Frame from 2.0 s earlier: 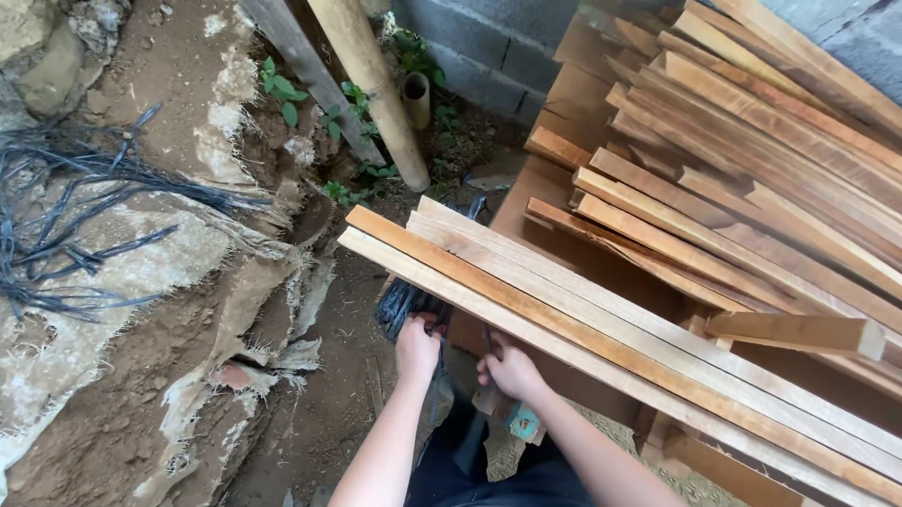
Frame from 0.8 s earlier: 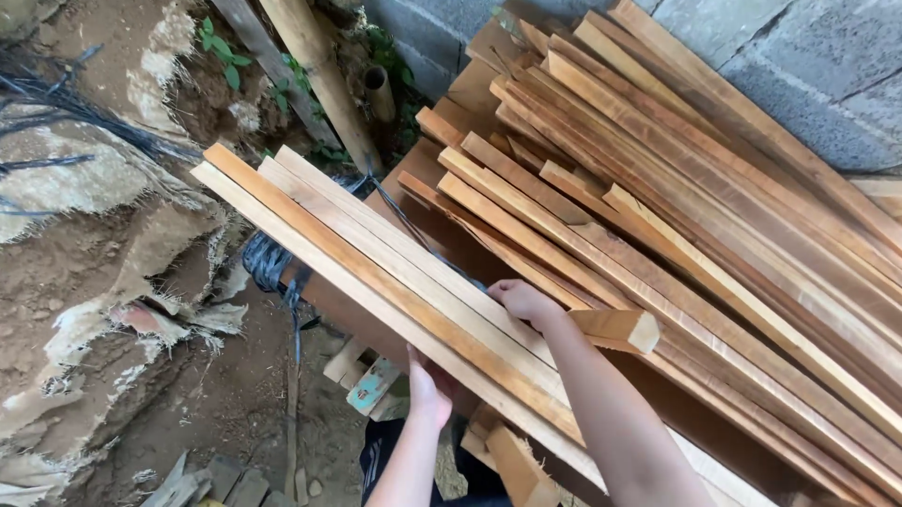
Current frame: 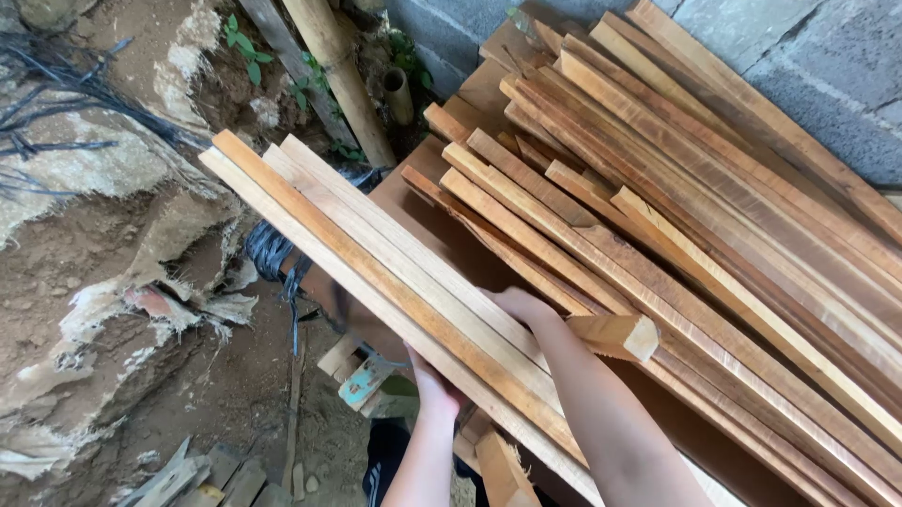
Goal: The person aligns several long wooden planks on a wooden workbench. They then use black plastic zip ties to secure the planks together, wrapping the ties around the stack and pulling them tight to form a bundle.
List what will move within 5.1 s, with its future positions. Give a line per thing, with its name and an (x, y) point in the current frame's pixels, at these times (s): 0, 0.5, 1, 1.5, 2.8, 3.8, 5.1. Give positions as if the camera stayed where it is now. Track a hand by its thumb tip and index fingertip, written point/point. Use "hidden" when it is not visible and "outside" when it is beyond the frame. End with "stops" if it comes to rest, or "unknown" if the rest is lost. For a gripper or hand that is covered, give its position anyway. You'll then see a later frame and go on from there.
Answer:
black plastic tie strip: (510, 310) (542, 343) (503, 335) (476, 289) (466, 324) (485, 319) (484, 311)
left hand: (401, 345)/(444, 336) (419, 399)/(436, 395) (447, 380)/(446, 399) (481, 305)/(485, 299) (518, 285)/(517, 279) (546, 276)/(529, 282) (492, 300)/(485, 306)
right hand: (475, 292)/(483, 309) (513, 306)/(514, 306) (502, 315)/(483, 306) (488, 299)/(481, 297) (494, 315)/(484, 303) (492, 309)/(492, 298) (497, 302)/(506, 293)

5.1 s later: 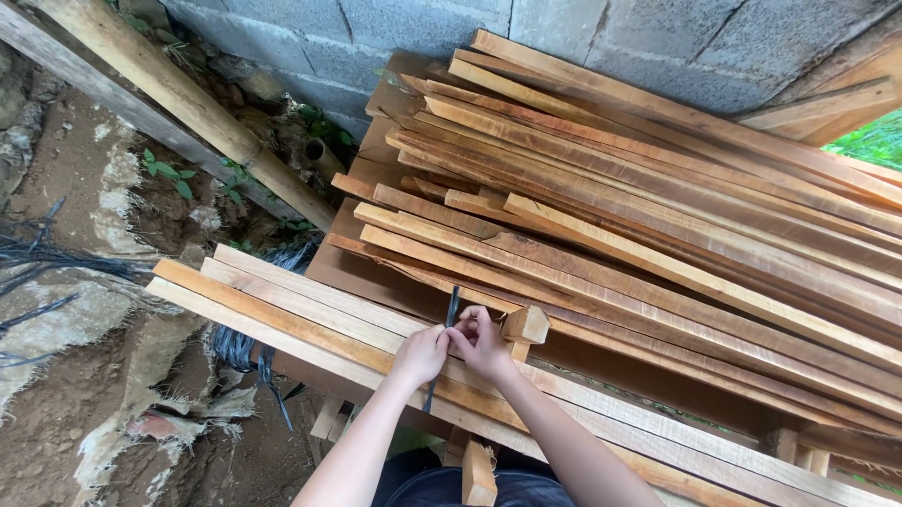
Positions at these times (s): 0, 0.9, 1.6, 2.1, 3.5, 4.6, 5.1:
left hand: (446, 333)/(444, 339) (447, 346)/(444, 345) (443, 365)/(437, 382) (441, 352)/(431, 359) (447, 347)/(443, 354) (434, 350)/(429, 350) (431, 323)/(432, 342)
right hand: (451, 334)/(457, 322) (459, 356)/(453, 347) (464, 315)/(464, 324) (462, 307)/(460, 324) (457, 311)/(452, 326) (451, 308)/(446, 317) (454, 299)/(446, 313)

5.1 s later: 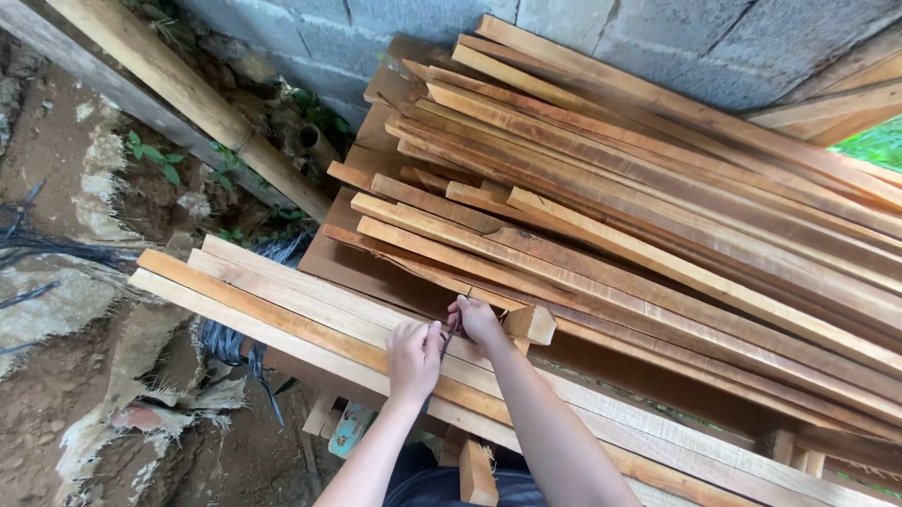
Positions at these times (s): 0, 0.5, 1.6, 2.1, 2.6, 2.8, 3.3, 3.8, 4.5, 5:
left hand: (438, 323)/(438, 341) (443, 334)/(448, 352) (465, 357)/(458, 372) (423, 365)/(429, 369) (432, 377)/(433, 398) (436, 384)/(434, 406) (437, 378)/(436, 399) (435, 380)/(435, 404) (451, 279)/(450, 300) (435, 283)/(431, 305)
right hand: (457, 295)/(449, 309) (458, 315)/(451, 325) (466, 316)/(459, 323) (467, 300)/(461, 305) (456, 291)/(450, 296) (458, 290)/(453, 299) (451, 309)/(452, 313) (463, 296)/(456, 303) (465, 300)/(459, 308) (469, 301)/(461, 303)

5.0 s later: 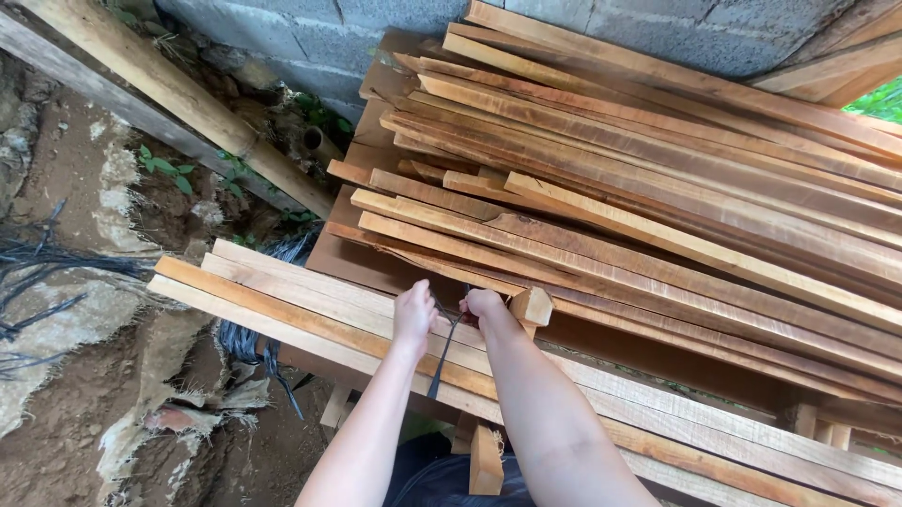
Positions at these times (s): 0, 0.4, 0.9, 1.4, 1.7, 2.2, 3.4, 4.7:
left hand: (425, 280)/(422, 301) (434, 373)/(434, 401) (419, 381)/(420, 405) (429, 270)/(433, 285) (443, 300)/(435, 289) (431, 320)/(427, 322) (445, 312)/(441, 316) (446, 317)/(438, 320)
right hand: (469, 296)/(461, 298) (457, 303)/(456, 311) (456, 287)/(452, 299) (441, 298)/(444, 310) (443, 300)/(445, 314) (439, 307)/(444, 318) (453, 322)/(449, 326) (448, 289)/(441, 296)

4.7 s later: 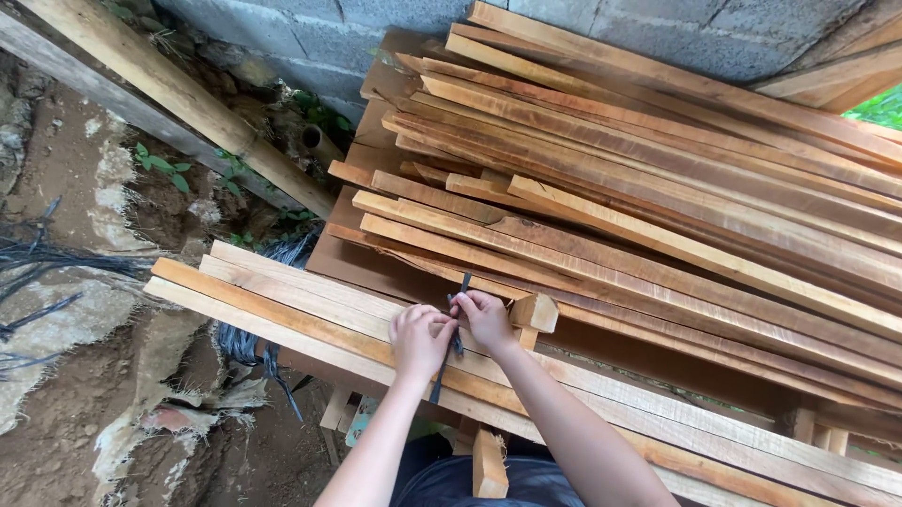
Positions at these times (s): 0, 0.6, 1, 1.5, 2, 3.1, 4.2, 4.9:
black plastic tie strip: (452, 338) (456, 308) (456, 312) (449, 338) (449, 338) (468, 306) (447, 337) (447, 337)
left hand: (456, 326)/(448, 328) (460, 318)/(457, 317) (462, 324)/(453, 325) (428, 355)/(359, 370) (427, 358)/(427, 361) (469, 310)/(468, 312) (444, 369)/(454, 362) (445, 368)/(452, 365)
right hand: (458, 296)/(450, 303) (456, 276)/(452, 288) (455, 278)/(449, 285) (429, 336)/(463, 334) (427, 341)/(442, 344) (471, 277)/(468, 289) (445, 347)/(472, 336) (444, 349)/(464, 331)

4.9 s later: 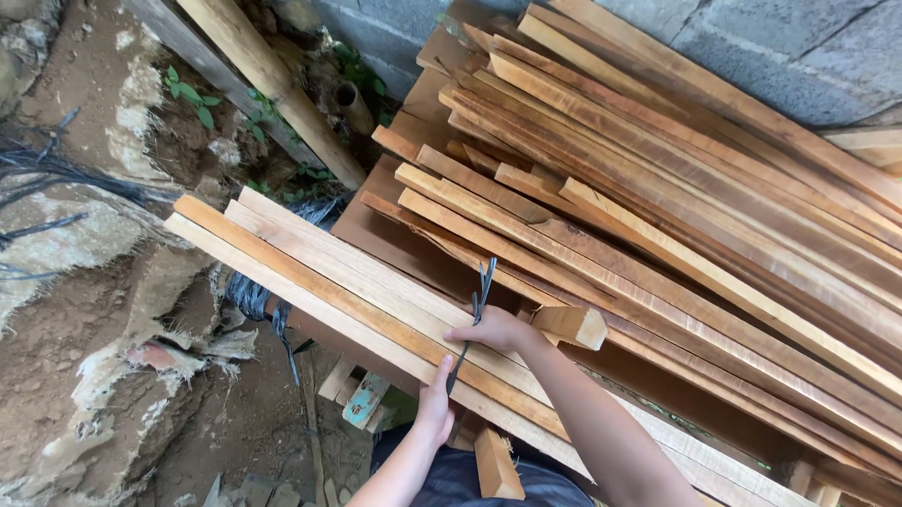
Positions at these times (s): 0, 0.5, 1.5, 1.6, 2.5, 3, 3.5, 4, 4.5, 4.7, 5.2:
bundle of long pale wooden planks: (598, 427) (587, 421) (588, 420) (588, 420) (588, 420) (588, 420) (601, 431) (597, 416) (590, 408) (588, 411) (649, 455)
black plastic tie strip: hidden hidden hidden hidden (310, 343) (520, 308) (591, 359) (561, 368) (568, 367) (567, 363) (720, 459)
left hand: (446, 360)/(451, 357) (403, 350)/(400, 343) (279, 325)/(282, 314) (277, 323)/(278, 313) (281, 340)/(281, 312) (283, 325)/(271, 304) (483, 384)/(478, 337) (477, 383)/(474, 329) (471, 376)/(471, 322) (469, 372)/(468, 318) (663, 475)/(655, 401)
right hand: (450, 341)/(469, 326) (444, 320)/(465, 279) (304, 319)/(316, 316) (292, 309)/(306, 310) (330, 357)/(336, 356) (521, 353)/(529, 371) (592, 424)/(597, 406) (578, 427)/(590, 399) (584, 425)/(590, 396) (583, 426)/(590, 397) outside/(740, 506)

